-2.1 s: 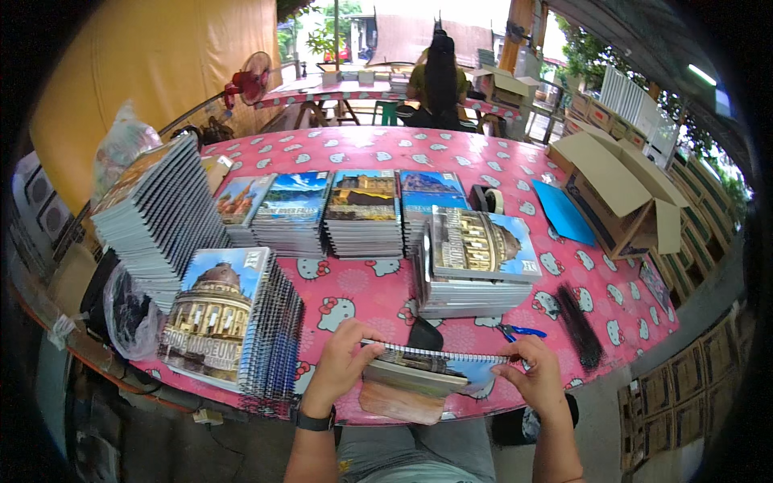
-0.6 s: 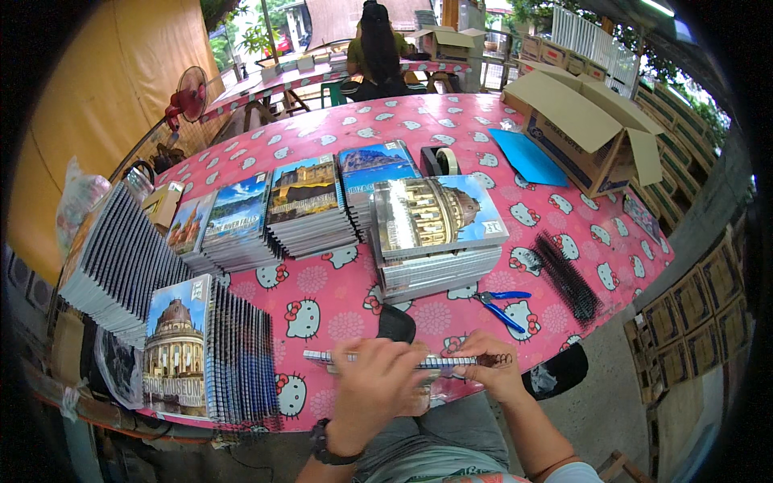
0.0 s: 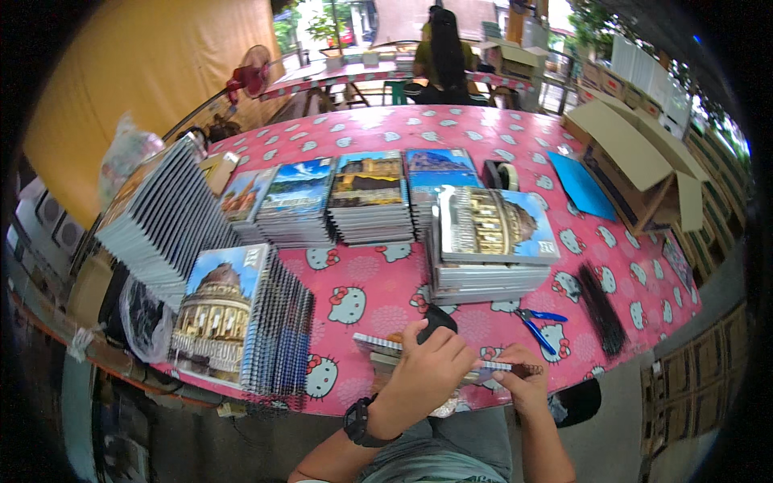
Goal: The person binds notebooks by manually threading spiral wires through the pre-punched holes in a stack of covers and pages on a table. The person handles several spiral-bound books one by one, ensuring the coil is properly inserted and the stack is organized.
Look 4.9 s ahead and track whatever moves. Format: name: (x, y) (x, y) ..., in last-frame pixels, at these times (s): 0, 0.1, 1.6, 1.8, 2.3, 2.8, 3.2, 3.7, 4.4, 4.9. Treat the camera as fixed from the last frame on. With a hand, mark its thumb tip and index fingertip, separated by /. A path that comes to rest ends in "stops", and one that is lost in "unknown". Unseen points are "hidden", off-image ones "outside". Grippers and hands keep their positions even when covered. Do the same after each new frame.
notebook with domed museum cover: (429, 365) (430, 363) (430, 366) (434, 366) (433, 366) (251, 257) (222, 306) (227, 310) (214, 310) (214, 310)
notebook with domed museum cover: (495, 225) (495, 225) (495, 225) (495, 225) (495, 225) (495, 225) (495, 225) (495, 225) (495, 239) (441, 347)
black spiral coil: (465, 362) (463, 358) (432, 351) (437, 352) (434, 352) (360, 265) (267, 317) (274, 321) (250, 320) (250, 320)
left hand: (470, 371)/(472, 353) (466, 364)/(464, 348) (379, 348)/(371, 333) (376, 348)/(368, 337) (370, 347)/(355, 328) (216, 365)/(178, 345) (168, 337)/(178, 335) (164, 344)/(185, 328) (323, 406)/(342, 355) (362, 365)/(350, 328)
right hand: (492, 378)/(496, 362) (493, 377)/(497, 361) (377, 357)/(381, 340) (372, 355)/(374, 340) (375, 350)/(375, 337) (349, 124)/(342, 122) (264, 233)/(266, 235) (271, 241)/(265, 234) (487, 293)/(476, 265) (497, 360)/(515, 318)

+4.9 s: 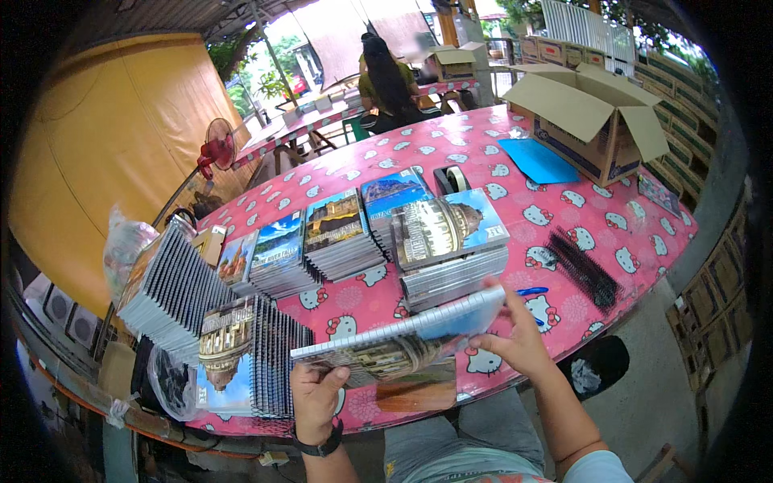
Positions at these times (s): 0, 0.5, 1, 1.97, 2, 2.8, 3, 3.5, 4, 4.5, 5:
notebook with domed museum cover: (402, 342) (380, 355) (395, 357) (414, 355) (414, 355) (406, 363) (407, 368) (409, 361) (406, 357) (411, 356) (413, 362)
black spiral coil: hidden hidden hidden hidden hidden (505, 323) (505, 328) (513, 350) (508, 347) (503, 344) (498, 341)
black curved rubber pad: (415, 329) (415, 329) (415, 329) (415, 329) (415, 329) (415, 329) (415, 329) (415, 329) (417, 330) (463, 314) (473, 329)
wooden slotted book holder: (415, 385) (415, 385) (415, 385) (415, 385) (415, 385) (415, 385) (415, 385) (415, 385) (392, 382) stops
left hand: (343, 371)/(328, 344) (330, 360)/(317, 346) (342, 361)/(331, 344) (348, 358)/(333, 333) (366, 361)/(335, 334) (477, 354)/(467, 327) (479, 352)/(468, 323) (482, 367)/(475, 345) (483, 358)/(477, 348) (482, 352)/(473, 340) (468, 362)/(452, 351)
right hand: (467, 344)/(473, 301) (468, 361)/(463, 348) (464, 363)/(462, 345) (557, 284)/(566, 272) (557, 284)/(566, 273) (500, 335)/(486, 323) (495, 345)/(484, 330) (497, 355)/(482, 340) (434, 342)/(414, 328) (476, 336)/(468, 326) (478, 347)/(470, 334)

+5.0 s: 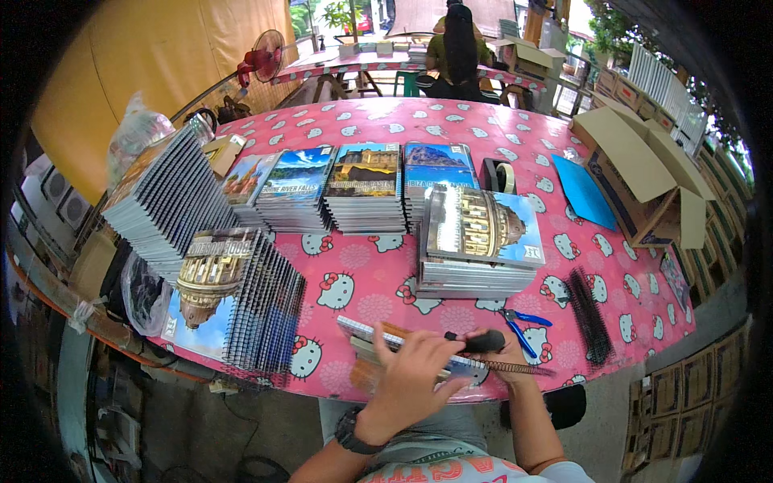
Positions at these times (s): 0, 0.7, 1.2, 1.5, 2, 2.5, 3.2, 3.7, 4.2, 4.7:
notebook with domed museum cover: (407, 351) (405, 354) (414, 353) (414, 349) (420, 347) (424, 344) (413, 351) (417, 360) (223, 258) (221, 286)
black spiral coil: (501, 366) (453, 368) (461, 361) (444, 349) (438, 344) (436, 341) (408, 339) (409, 348) (290, 288) (260, 293)
black curved rubber pad: (481, 343) (461, 343) (445, 329) (439, 321) (424, 308) (412, 304) (397, 320) stops
wooden slotted book holder: (378, 363) (374, 367) (394, 377) (388, 377) (390, 375) (389, 372) (390, 385) stops
left hand: (465, 376)/(454, 359) (438, 372)/(429, 346) (416, 358)/(397, 319) (368, 341)/(347, 308) (359, 332)/(348, 308) (360, 329)/(355, 308) (396, 347)/(393, 327) (404, 355)/(399, 344) (170, 321)/(143, 311) (170, 320)/(168, 308)
right hand: (474, 359)/(472, 343) (487, 353)/(474, 340) (473, 344)/(455, 326) (456, 343)/(440, 320) (430, 325)/(417, 310) (425, 314)/(410, 300) (404, 360)/(403, 333) (405, 362)/(414, 346) (451, 297)/(465, 246) (539, 232)/(542, 244)

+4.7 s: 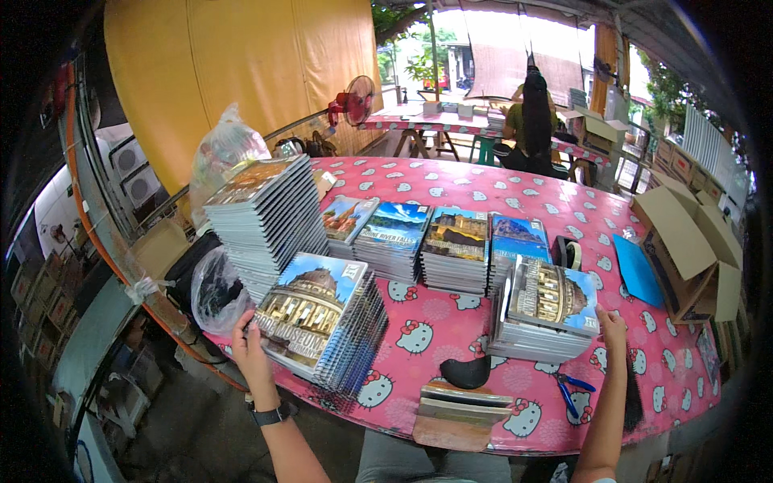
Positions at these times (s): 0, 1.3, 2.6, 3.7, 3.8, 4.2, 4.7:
notebook with domed museum cover: (553, 297) (456, 404) (442, 392) stops
black curved rubber pad: (466, 372) (466, 372) (466, 372) (466, 372) (466, 372) (472, 370) (494, 373)
wooden slotted book holder: (459, 417) (459, 417) (459, 417) (459, 417) (459, 417) (442, 396) (433, 400)
left hand: (252, 323)/(251, 312) (426, 397)/(411, 366) (499, 421)/(502, 388) (489, 415)/(498, 406) (492, 415)/(499, 404) (496, 422)/(501, 406) (496, 421)/(498, 406)
right hand: (597, 307)/(598, 319) (483, 430)/(492, 399) (627, 375)/(632, 370) (519, 420)/(512, 402) (520, 417)/(513, 396) (491, 387)/(490, 365) (513, 388)/(516, 377)

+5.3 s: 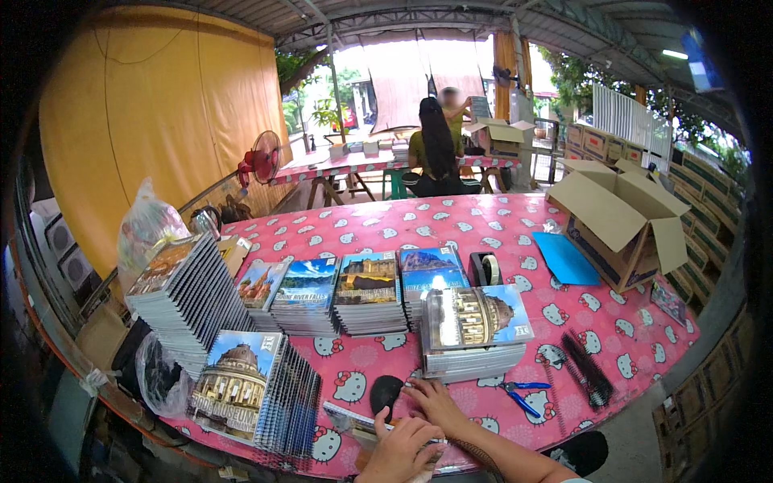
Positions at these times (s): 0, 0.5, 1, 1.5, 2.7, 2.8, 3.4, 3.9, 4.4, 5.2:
notebook with domed museum cover: (377, 431) (379, 428) (377, 431) (381, 431) (394, 431) (404, 431) (410, 431) (412, 434) stops
black spiral coil: (471, 450) (471, 451) (471, 451) (482, 440) (450, 436) (451, 435) (435, 429) (425, 428) (421, 419) (411, 421)
black curved rubber pad: (386, 394) (378, 398) (463, 414) (456, 410) (429, 406) (445, 415) (415, 400) (414, 405) (428, 408) (428, 408)
wooden slotted book holder: (374, 447) (372, 446) (381, 447) (400, 450) (396, 455) (400, 455) (406, 453) (407, 455) (397, 456) (397, 456)
left hand: (446, 443)/(441, 435) (442, 443)/(439, 434) (437, 448)/(436, 435) (421, 448)/(414, 436) (389, 434)/(335, 403) (391, 432)/(339, 404) (386, 427)/(353, 406) (383, 426)/(352, 406) (418, 427)/(411, 413) (417, 421)/(399, 402)
right hand: (416, 412)/(408, 385) (384, 408)/(382, 376) (481, 432)/(485, 417) (460, 419)/(456, 410) (433, 415)/(427, 406) (437, 418)/(426, 414) (414, 404)/(414, 399) (409, 409)/(409, 398) (432, 434)/(430, 406) (428, 418)/(431, 407)

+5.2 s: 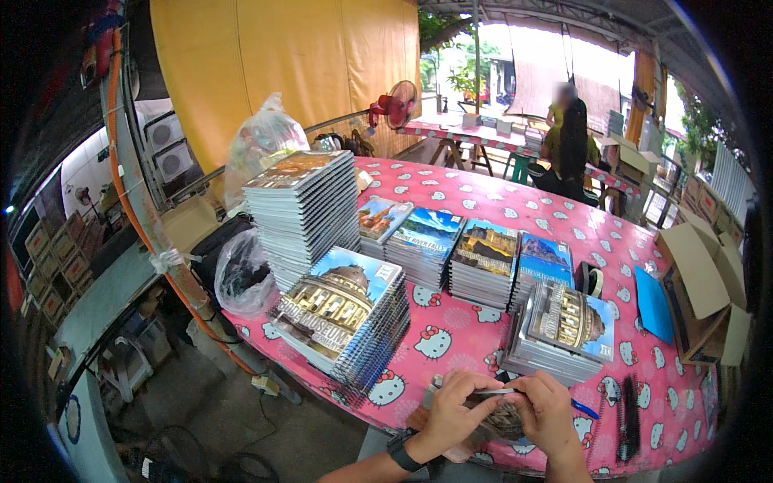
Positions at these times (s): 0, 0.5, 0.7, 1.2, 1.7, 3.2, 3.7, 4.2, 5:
notebook with domed museum cover: (498, 408) (343, 295) (331, 305) (336, 300) stops
notebook with domed museum cover: (570, 320) (570, 320) (570, 320) (570, 320) (578, 324) (473, 398) (465, 405) (462, 397) (464, 403)
black spiral coil: (498, 391) (399, 327) (368, 327) (370, 325) (371, 319) stops
left hand: (492, 395)/(487, 370) (287, 324)/(272, 302) (278, 306)/(271, 294) (262, 302)/(279, 291) (291, 455)/(327, 429) (428, 368)/(435, 353) (351, 357)/(344, 333) (425, 363)/(416, 341) (421, 362)/(418, 340)
right hand: (509, 395)/(517, 385) (433, 246)/(429, 242) (394, 261)/(395, 251) (392, 257)/(392, 249) (551, 355)/(558, 325) (503, 444)/(511, 422) (501, 434)/(508, 422) (503, 421)/(507, 399) (605, 398)/(607, 388)

